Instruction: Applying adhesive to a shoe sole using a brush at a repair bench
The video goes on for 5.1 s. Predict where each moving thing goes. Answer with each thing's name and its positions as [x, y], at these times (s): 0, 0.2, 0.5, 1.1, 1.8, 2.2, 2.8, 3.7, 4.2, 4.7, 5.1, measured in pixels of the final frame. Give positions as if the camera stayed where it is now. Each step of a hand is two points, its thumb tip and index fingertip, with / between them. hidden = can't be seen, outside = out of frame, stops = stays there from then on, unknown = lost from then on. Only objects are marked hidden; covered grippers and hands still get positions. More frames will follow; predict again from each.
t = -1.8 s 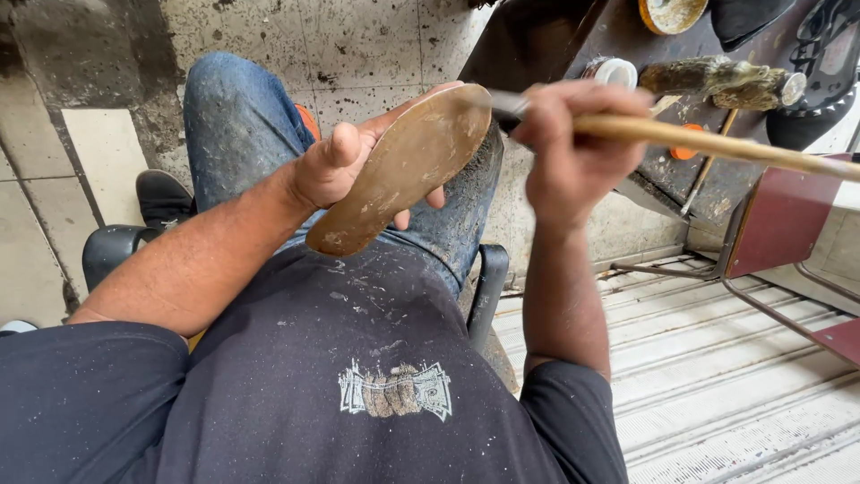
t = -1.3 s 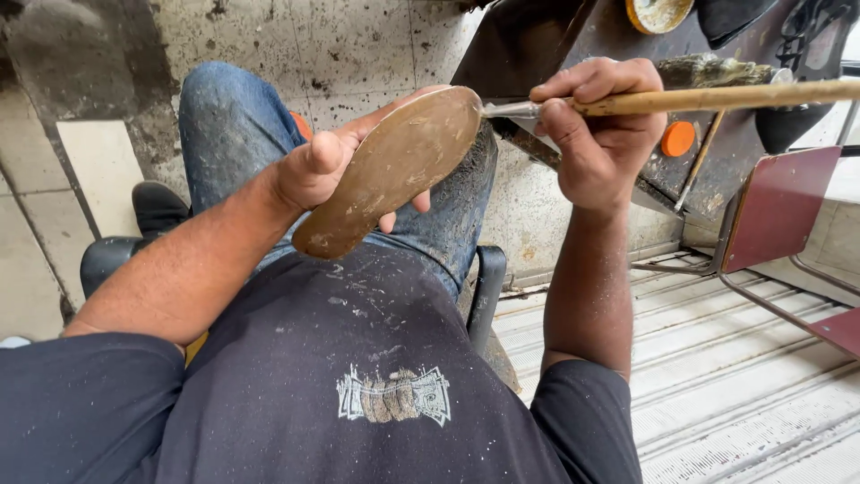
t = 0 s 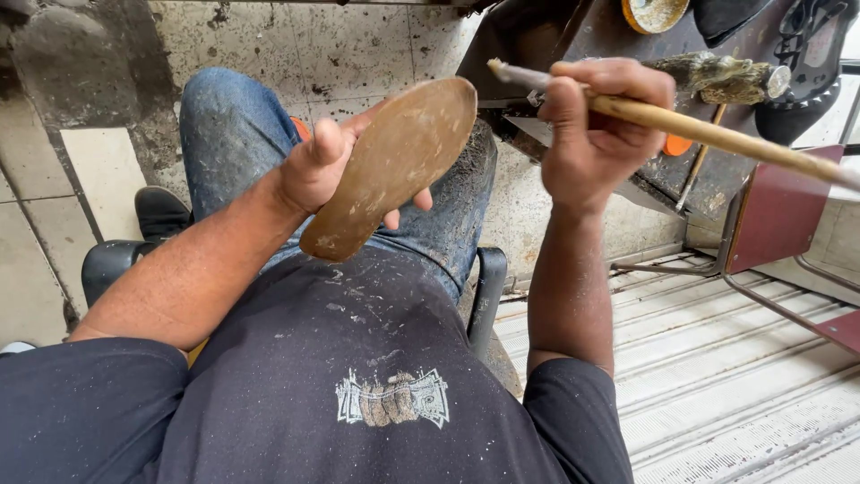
tan shoe sole: [391, 167] [387, 163] [388, 159] [386, 163] [380, 170] [380, 167] [370, 158] [399, 165] [584, 66] [590, 69] [583, 68]
long wooden-handled glue brush: [679, 125] [657, 111] [650, 177] [664, 88] [627, 156] [643, 109] [647, 148] [775, 156] [729, 127] [766, 84] [749, 70]
left hand: [319, 135]/[438, 106] [326, 137]/[430, 98] [316, 111]/[432, 94] [309, 121]/[434, 112] [325, 117]/[433, 93] [311, 144]/[431, 91] [293, 128]/[416, 94] [372, 108]/[437, 116] [599, 10]/[619, 32] [607, 19]/[621, 42] [602, 16]/[612, 43]
right hand: [561, 83]/[597, 95] [515, 126]/[551, 120] [502, 148]/[528, 153] [543, 74]/[572, 86] [471, 112]/[501, 108] [514, 79]/[544, 87] [498, 135]/[516, 145] [656, 89]/[665, 95] [638, 69]/[646, 72] [624, 78]/[636, 72] [644, 64]/[655, 71]

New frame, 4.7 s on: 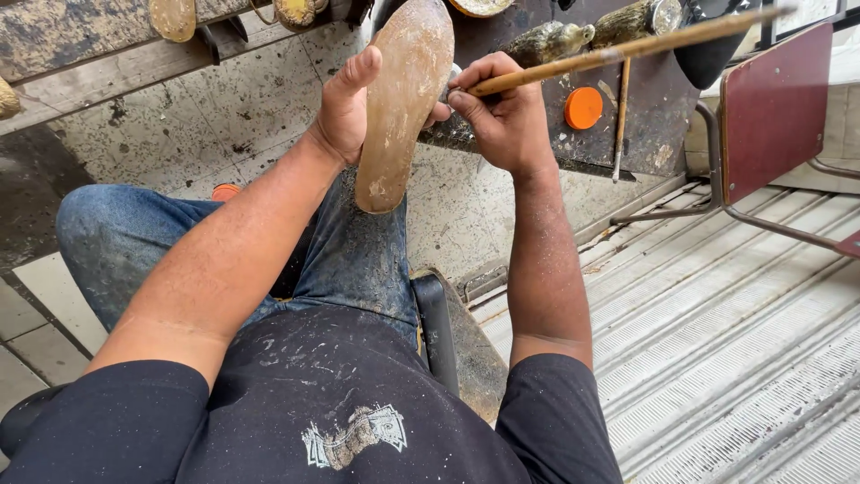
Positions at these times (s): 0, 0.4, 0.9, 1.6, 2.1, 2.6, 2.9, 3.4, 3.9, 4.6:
tan shoe sole: [400, 104] [398, 101] [399, 109] [263, 216] [231, 276] [218, 290] [215, 288] [198, 283] [186, 271] [183, 271]
long wooden-handled glue brush: [607, 56] [583, 46] [605, 111] [532, 147] [441, 251] [390, 250] [377, 277] [416, 269] [388, 320] [467, 298]
left hand: [376, 57]/[436, 55] [375, 50]/[431, 57] [376, 57]/[438, 64] [178, 174]/[288, 144] [174, 294]/[280, 189] [102, 316]/[279, 195] [105, 303]/[280, 204] [69, 316]/[251, 199] [55, 301]/[244, 227] [53, 309]/[245, 220]
right hand: [453, 93]/[460, 86] [469, 72]/[480, 78] [470, 81]/[489, 89] [516, 124]/[510, 136] [288, 240]/[330, 227] [266, 239]/[288, 255] [245, 255]/[270, 266] [296, 246]/[312, 252] [292, 274]/[300, 290] [329, 229]/[344, 247]

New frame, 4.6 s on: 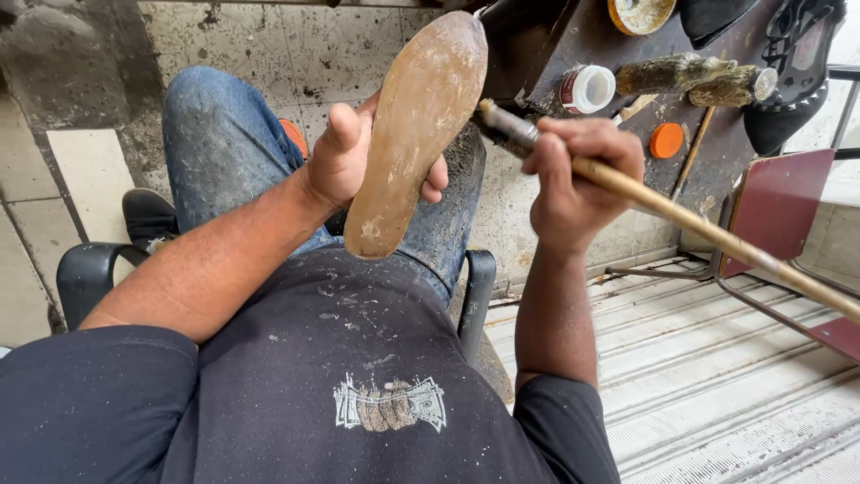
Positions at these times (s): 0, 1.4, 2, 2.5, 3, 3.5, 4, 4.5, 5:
tan shoe sole: [413, 132] [375, 147] [166, 247] [115, 311] [114, 328] [138, 323] [176, 310] [180, 303] [193, 301]
long wooden-handled glue brush: [672, 211] [762, 188] [577, 69] [367, 180] [347, 186] [574, 228] [439, 224] [444, 203] [448, 203]
small white adhesive jar: [586, 89] [586, 89] [589, 98] [385, 153] [365, 162] [363, 177] stops
left hand: [337, 114]/[452, 114] [323, 123]/[410, 118] [94, 271]/[194, 196] [51, 345]/[134, 238] [63, 359]/[132, 258] [90, 344]/[155, 259] [136, 336]/[198, 261] [143, 333]/[197, 252] [155, 331]/[202, 251]
right hand: [541, 137]/[567, 150] [656, 140]/[663, 143] [576, 112]/[600, 108] [398, 173]/[404, 162] [377, 174]/[382, 163] [472, 204]/[464, 211] [375, 192]/[376, 194] [382, 193]/[379, 195] [376, 200]/[373, 206]

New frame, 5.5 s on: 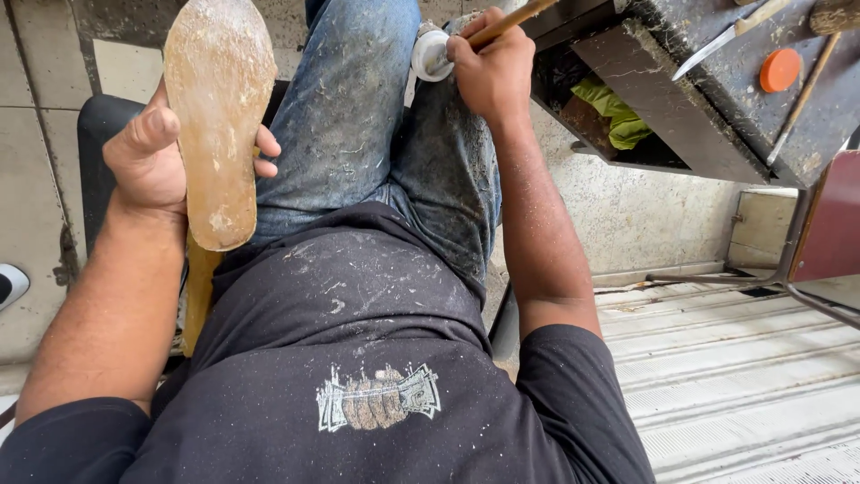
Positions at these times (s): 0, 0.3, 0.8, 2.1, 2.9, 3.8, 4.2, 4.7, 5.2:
tan shoe sole: [219, 118] [230, 120] [232, 122] [225, 122] [315, 150] [302, 133] [299, 127] [277, 119] [278, 119]
long wooden-handled glue brush: [500, 27] [544, 77] [543, 71] [508, 117] [549, 140] [585, 203] [582, 219] [652, 137] [523, 112]
left hand: [173, 129]/[240, 71] [189, 128]/[259, 80] [191, 134]/[261, 83] [183, 129]/[253, 78] [234, 130]/[353, 102] [193, 150]/[333, 76] [162, 148]/[319, 84] [178, 105]/[308, 53] [160, 104]/[293, 54]
right hand: [454, 45]/[461, 48] [447, 63]/[456, 66] [441, 67]/[447, 61] [445, 58]/[450, 63] [420, 133]/[448, 116] [401, 131]/[413, 147] [406, 153]/[425, 173] [504, 77]/[504, 81] [440, 75]/[439, 78]

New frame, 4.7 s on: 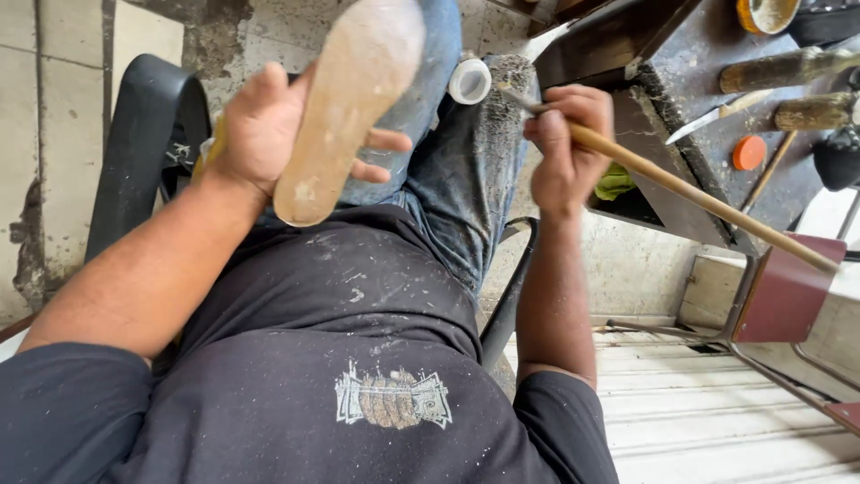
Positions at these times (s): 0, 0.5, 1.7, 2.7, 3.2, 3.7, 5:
tan shoe sole: [345, 108] [338, 108] [377, 116] [368, 119] [373, 111] [372, 116] [371, 109]
long wooden-handled glue brush: [665, 183] [544, 146] [513, 182] [503, 164] [535, 150] [519, 160] [525, 208]
left hand: [272, 76]/[380, 56] [247, 72]/[358, 54] [280, 64]/[397, 83] [280, 73]/[389, 81] [275, 86]/[375, 84] [278, 92]/[367, 84] [283, 93]/[372, 92]
right hand: [543, 111]/[544, 114] [476, 100]/[475, 102] [428, 140]/[438, 145] [414, 103]/[416, 113] [483, 103]/[485, 105] [482, 96]/[486, 105] [437, 144]/[443, 155]

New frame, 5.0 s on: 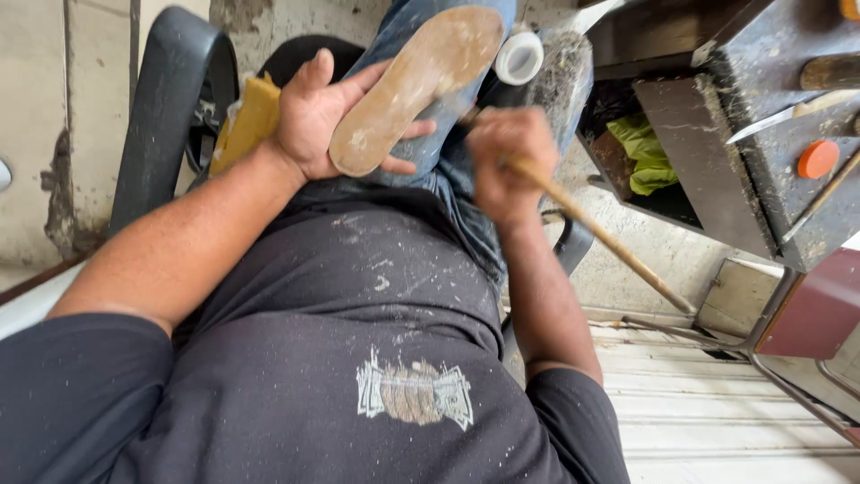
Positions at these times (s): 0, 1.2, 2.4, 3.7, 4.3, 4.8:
tan shoe sole: [413, 89] [422, 93] [408, 96] [414, 85] [408, 76] [431, 69]
long wooden-handled glue brush: [571, 211] [653, 69] [528, 137] [743, 228] [798, 169] [838, 116]
left hand: [322, 67]/[413, 68] [326, 76]/[412, 72] [286, 46]/[424, 74] [386, 189]/[368, 68] [365, 147]/[350, 33] [406, 131]/[409, 10]
right hand: [481, 133]/[487, 146] [536, 63]/[544, 67] [422, 119]/[430, 127] [626, 151]/[637, 155] [769, 167]/[798, 162] [809, 121]/[851, 111]

